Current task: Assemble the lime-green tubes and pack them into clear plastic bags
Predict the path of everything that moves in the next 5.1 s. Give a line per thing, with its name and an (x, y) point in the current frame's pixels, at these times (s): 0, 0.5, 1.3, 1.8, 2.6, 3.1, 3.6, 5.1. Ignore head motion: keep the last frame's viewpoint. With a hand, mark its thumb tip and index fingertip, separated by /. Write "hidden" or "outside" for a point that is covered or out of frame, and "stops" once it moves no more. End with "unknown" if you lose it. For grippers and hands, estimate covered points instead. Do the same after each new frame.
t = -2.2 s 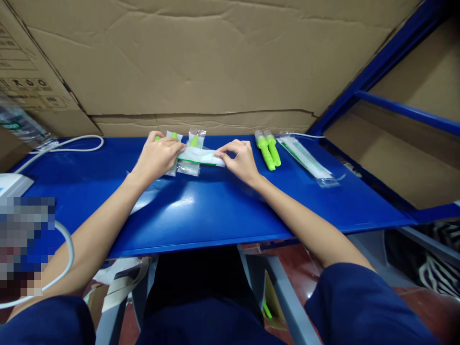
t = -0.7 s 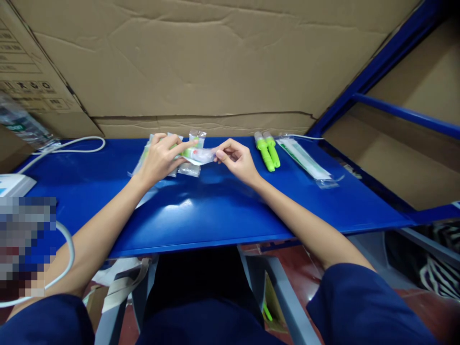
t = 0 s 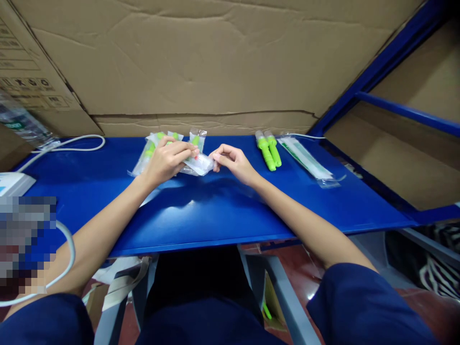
lime-green tube in clear bag: (185, 155) (184, 153) (191, 160) (195, 160) (192, 155) (191, 161) (191, 161) (185, 158)
left hand: (189, 155)/(195, 157) (193, 161)/(204, 161) (196, 166)/(221, 166) (197, 165)/(211, 168) (205, 173)/(219, 176) (207, 174)/(212, 177) (209, 173)/(205, 179) (204, 168)/(205, 176)
right hand: (211, 155)/(215, 160) (208, 156)/(217, 159) (208, 162)/(216, 164) (206, 156)/(206, 168) (203, 164)/(208, 173) (200, 163)/(208, 178) (212, 145)/(207, 176) (208, 174)/(215, 172)

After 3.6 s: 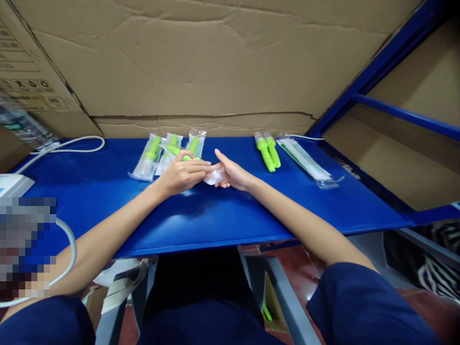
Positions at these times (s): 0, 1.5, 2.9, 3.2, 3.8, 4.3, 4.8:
lime-green tube in clear bag: (191, 162) (183, 160) (195, 158) (208, 152) (204, 161) (212, 169) (212, 169)
left hand: (209, 174)/(205, 180) (204, 169)/(205, 177) (212, 181)/(222, 176) (202, 170)/(207, 150) (200, 175)/(201, 163) (200, 170)/(195, 165) (198, 166)/(195, 165)
right hand: (212, 146)/(207, 177) (209, 175)/(215, 173) (207, 163)/(207, 165) (217, 154)/(223, 156) (211, 159)/(214, 155) (281, 128)/(282, 120) (295, 138)/(300, 133)

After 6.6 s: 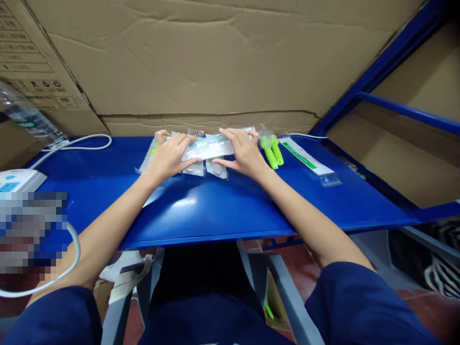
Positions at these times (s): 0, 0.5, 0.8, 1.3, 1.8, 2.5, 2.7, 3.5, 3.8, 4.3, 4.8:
clear plastic bag with card insert: (208, 147) (198, 146) (194, 147) (183, 150) (172, 149) (172, 150) (172, 150) (172, 150) (171, 150) (171, 150) (176, 151)
lime-green tube with clear cap: (268, 150) (268, 150) (268, 150) (268, 150) (269, 151) (268, 149) (259, 151) (245, 158) (245, 157) (234, 144) (212, 147)
left hand: (201, 157)/(195, 141) (184, 153)/(183, 139) (200, 161)/(200, 134) (204, 161)/(202, 139) (193, 154)/(192, 136) (193, 155)/(193, 140) (193, 155)/(192, 140) (192, 155)/(192, 141) (190, 155)/(189, 141) (191, 156)/(190, 142) (193, 157)/(192, 144)
right hand: (216, 156)/(217, 131) (231, 148)/(232, 142) (222, 151)/(230, 146) (218, 154)/(218, 150) (260, 143)/(256, 140) (266, 140)/(268, 137) (256, 144)/(258, 145) (252, 155)/(240, 149) (255, 155)/(243, 151) (241, 147)/(240, 137) (223, 153)/(223, 140)

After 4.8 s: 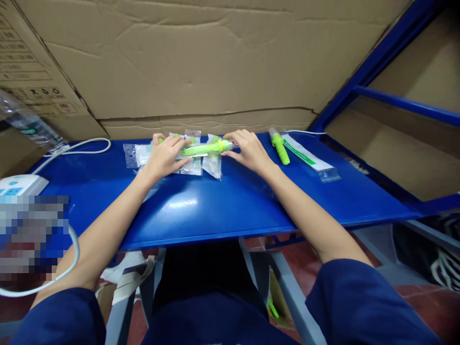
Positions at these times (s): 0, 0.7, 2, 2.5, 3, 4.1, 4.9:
clear plastic bag with card insert: (172, 152) (174, 153) (165, 157) (169, 158) (173, 158) (177, 162) (173, 160)
lime-green tube with clear cap: (208, 148) (199, 152) (166, 158) (169, 159) (173, 159) stops
left hand: (191, 158)/(189, 146) (191, 160)/(191, 146) (193, 163)/(196, 154) (198, 163)/(199, 140) (202, 165)/(203, 156) (201, 166)/(208, 159) (200, 164)/(206, 158)
right hand: (221, 153)/(220, 140) (224, 153)/(216, 146) (207, 166)/(196, 164) (209, 156)/(211, 158) (209, 157)/(216, 162) (210, 157)/(222, 163) (208, 159)/(210, 154)

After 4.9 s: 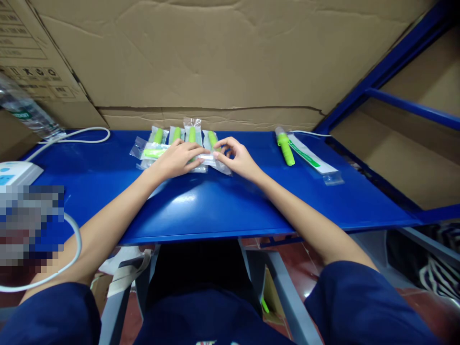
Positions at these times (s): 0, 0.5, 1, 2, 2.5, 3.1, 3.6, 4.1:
clear plastic bag with card insert: (175, 153) (173, 152) (173, 153) (176, 154) (176, 154) (183, 147) (253, 116) (237, 144)
lime-green tube with clear cap: (176, 154) (175, 154) (176, 154) (178, 155) (177, 155) (184, 147) (256, 116) (237, 144)
left hand: (203, 160)/(209, 154) (205, 168)/(212, 155) (207, 159)/(210, 160) (212, 160)/(211, 157) (209, 153)/(205, 159) (213, 162)/(221, 142) (202, 154)/(211, 145) (202, 155)/(205, 152)
right hand: (212, 154)/(214, 149) (208, 163)/(208, 144) (207, 166)/(206, 144) (205, 164)/(198, 155) (205, 164)/(196, 155) (219, 152)/(210, 145) (269, 121)/(268, 112) (243, 162)/(240, 146)

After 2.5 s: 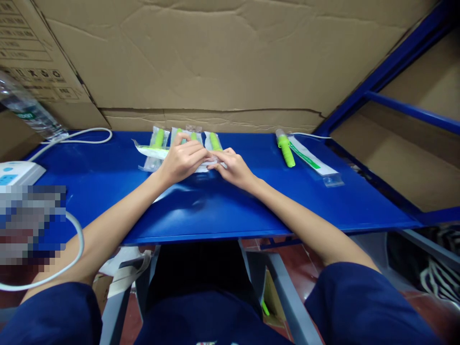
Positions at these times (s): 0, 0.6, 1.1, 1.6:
clear plastic bag with card insert: (178, 155) (185, 148) (254, 118) (237, 145)
lime-green tube with clear cap: (179, 156) (185, 148) (257, 118) (237, 145)
left hand: (211, 155)/(206, 160) (215, 163)/(222, 144) (203, 155)/(212, 146) (203, 156)/(206, 153)
right hand: (206, 165)/(198, 156) (220, 154)/(211, 146) (270, 124)/(269, 114) (243, 164)/(241, 148)

